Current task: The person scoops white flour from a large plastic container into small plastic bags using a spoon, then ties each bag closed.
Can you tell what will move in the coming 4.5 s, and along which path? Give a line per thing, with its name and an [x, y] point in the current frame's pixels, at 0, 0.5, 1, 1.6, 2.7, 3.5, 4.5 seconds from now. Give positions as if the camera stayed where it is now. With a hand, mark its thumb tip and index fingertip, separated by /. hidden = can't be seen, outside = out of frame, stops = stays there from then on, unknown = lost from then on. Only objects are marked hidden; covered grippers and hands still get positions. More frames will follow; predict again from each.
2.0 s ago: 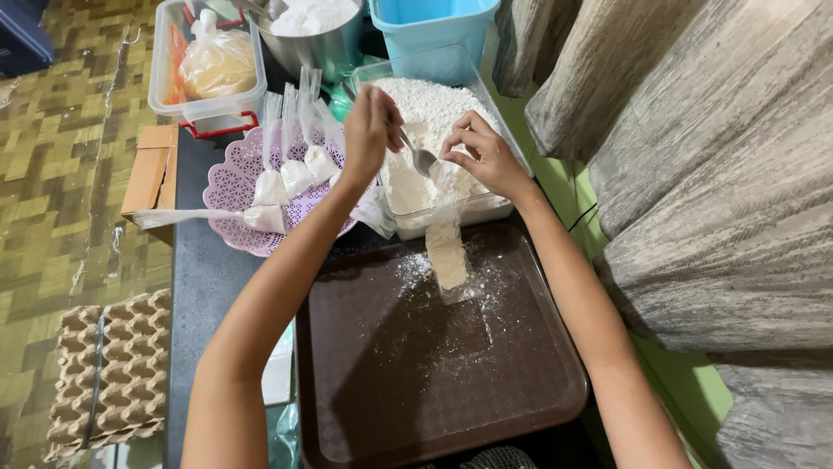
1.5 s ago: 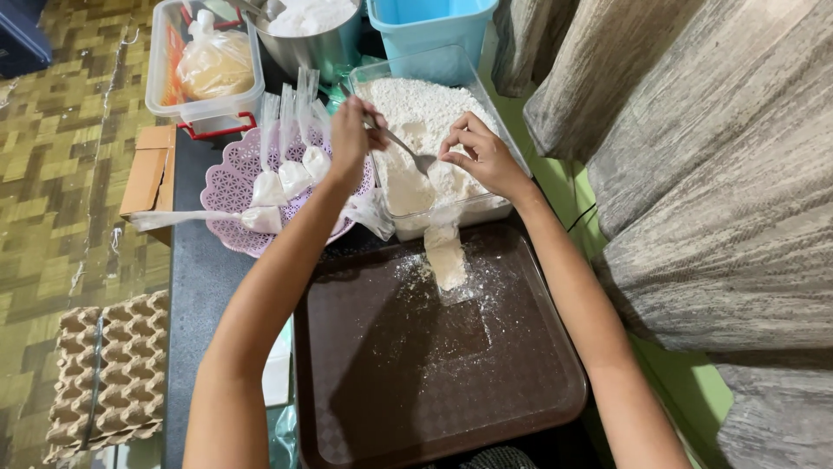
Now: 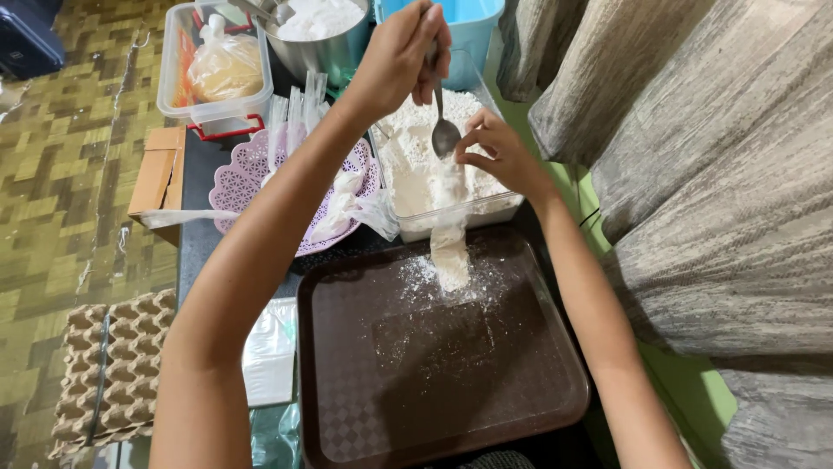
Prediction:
metal spoon: [441, 113] [435, 110] [396, 155] [379, 174] stops
left hand: [438, 11]/[447, 47] [435, 9]/[440, 47] [374, 89]/[382, 103] [374, 132]/[367, 97] [439, 157]/[435, 153] [432, 165]/[426, 161] [473, 202]/[467, 201]
right hand: [455, 157]/[455, 156] [454, 155]/[457, 159] [455, 156]/[456, 155] [452, 160]/[457, 154] [458, 158]/[465, 152] [469, 177]/[478, 171] [501, 201]/[505, 188]

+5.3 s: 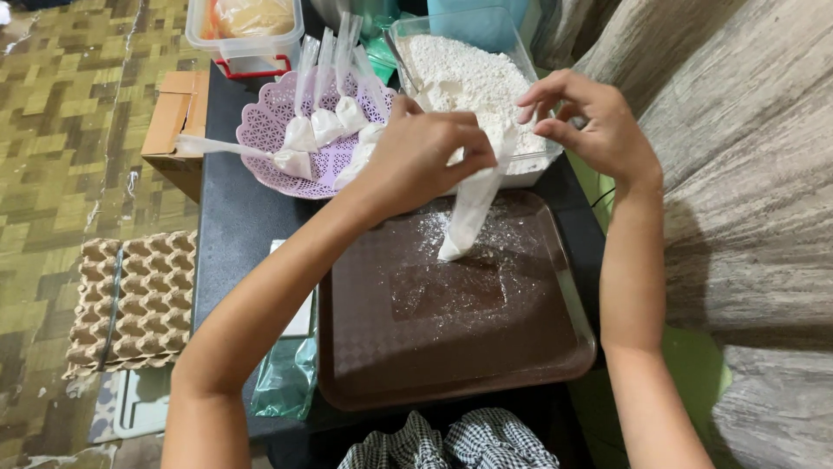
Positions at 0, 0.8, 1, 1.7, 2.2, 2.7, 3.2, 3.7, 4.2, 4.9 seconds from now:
small clear plastic flour bag: [469, 212] [425, 241] [426, 241] [431, 199] [433, 189] [422, 172] [422, 173] [460, 213] [473, 239] [473, 230]
knotted small flour bag: [354, 171] [354, 171] [354, 171] [362, 159] [351, 146] [370, 166] [378, 174] [362, 158] [355, 162] [346, 166]
left hand: [496, 163]/[485, 164] [412, 104]/[413, 111] [362, 88]/[372, 82] [351, 163]/[355, 158] [351, 129]/[363, 121] [400, 193]/[393, 156] [399, 198]/[398, 168] [358, 177]/[361, 149] [454, 114]/[459, 85] [484, 96]/[474, 89]
right hand: [533, 129]/[522, 107] [419, 223]/[406, 232] [419, 208]/[409, 223] [439, 153]/[424, 165] [441, 142]/[426, 153] [423, 115]/[412, 126] [423, 119]/[408, 132] [454, 168]/[439, 187] [469, 201]/[447, 221] [476, 107]/[478, 68]

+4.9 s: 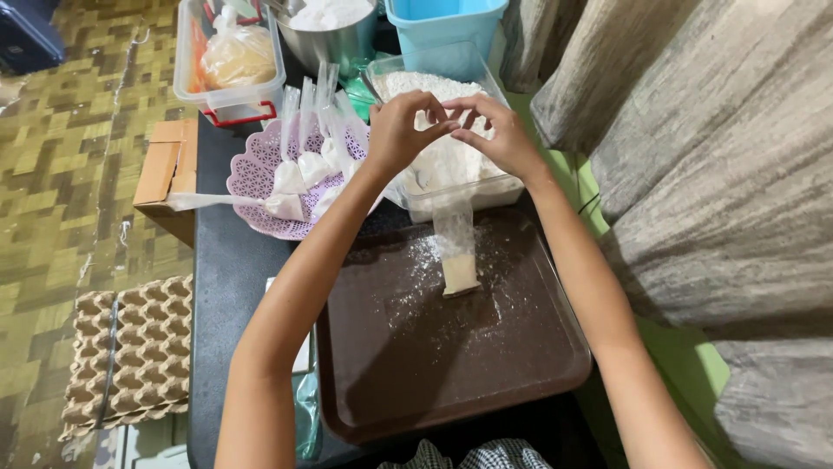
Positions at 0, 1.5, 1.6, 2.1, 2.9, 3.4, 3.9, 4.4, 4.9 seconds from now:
metal spoon: [395, 153] [395, 153] [395, 153] [405, 155] [375, 98] [390, 68] [398, 73] [413, 75] [450, 92]
small clear plastic flour bag: [457, 253] [457, 239] [459, 238] stops
left hand: [454, 127]/[443, 122] [410, 124]/[394, 106] [404, 144]/[385, 129] [384, 119]/[395, 134] [323, 71]/[343, 80] [337, 25]/[358, 42] [354, 24]/[372, 43] [382, 13]/[395, 40] [448, 20]/[448, 52]
right hand: [447, 139]/[445, 103] [448, 122]/[455, 120] [447, 124]/[454, 120] [447, 121]/[449, 117] [453, 114]/[446, 117] stops

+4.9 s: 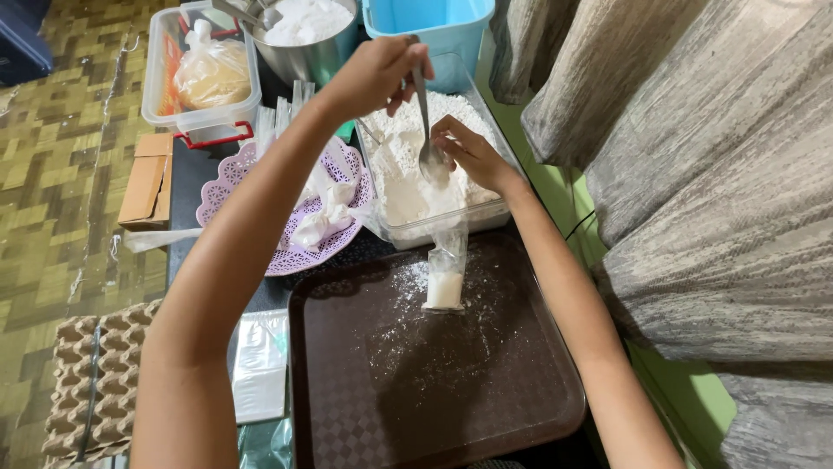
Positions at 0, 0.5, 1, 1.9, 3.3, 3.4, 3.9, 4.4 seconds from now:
metal spoon: [426, 126] [432, 128] [425, 114] [397, 183] hidden hidden [362, 194] [362, 194]
small clear plastic flour bag: [446, 270] [447, 271] [447, 272] [445, 269] [396, 332] [403, 328] [396, 354] [416, 336]
left hand: [422, 48]/[425, 81] [435, 53]/[437, 86] [418, 33]/[424, 66] [391, 153]/[389, 162] [365, 218]/[391, 230] [326, 221]/[348, 212] [378, 280]/[392, 286] [378, 322]/[375, 282]
right hand: [437, 140]/[431, 143] [444, 136]/[440, 141] [447, 136]/[441, 137] [446, 131]/[445, 132] [372, 303]/[383, 306] [376, 289]/[386, 306] [357, 327]/[363, 341] [402, 315]/[401, 334]

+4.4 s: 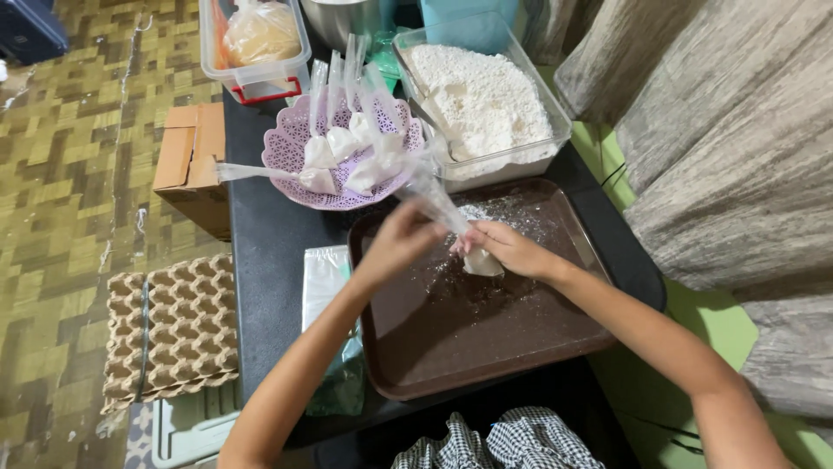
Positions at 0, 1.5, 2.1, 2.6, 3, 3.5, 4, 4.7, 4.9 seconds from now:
small clear plastic flour bag: [476, 254] [466, 271] [452, 274] [474, 274] [491, 285] [488, 266] [484, 287] [498, 279] [503, 280]
left hand: [449, 233]/[443, 202] [477, 275]/[475, 254] [481, 236]/[462, 253] [412, 191]/[336, 151] [471, 258]/[474, 223] [460, 271]/[440, 269] [445, 266]/[429, 271] [399, 257]/[385, 248] [405, 260]/[402, 208]
right hand: [465, 234]/[462, 254] [492, 265]/[503, 258] [453, 298]/[454, 265] [451, 248]/[453, 267] [476, 274]/[478, 274] [483, 276]/[480, 275] [473, 284]/[477, 284] [501, 277]/[500, 286] [505, 279]/[504, 287]

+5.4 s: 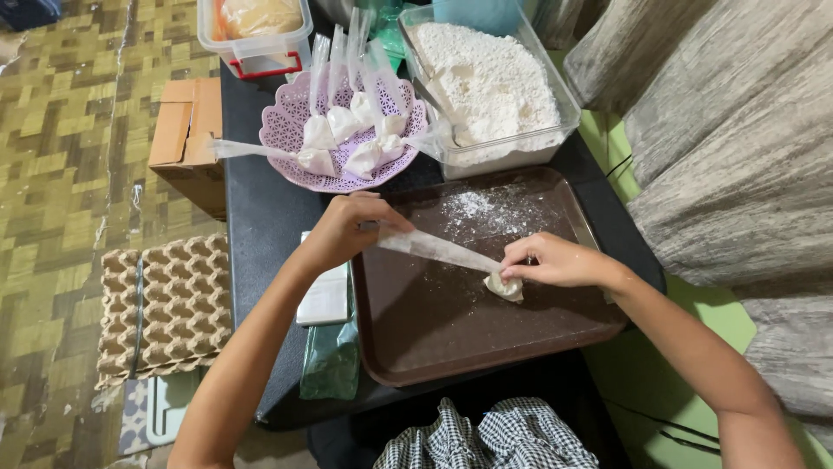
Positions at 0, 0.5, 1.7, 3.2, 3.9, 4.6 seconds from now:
small clear plastic flour bag: [502, 280] [510, 294] [481, 229] [467, 258] [479, 304] [474, 295]
left hand: [398, 228]/[410, 228] [388, 234]/[396, 248] [462, 273]/[468, 294] [452, 283]/[450, 284] [462, 282]/[460, 286] [460, 291]/[457, 274]
right hand: [505, 276]/[500, 285] [506, 287]/[514, 300] [489, 230]/[486, 234] [471, 252]/[481, 202] [468, 301]/[479, 259] [474, 282]/[505, 260]

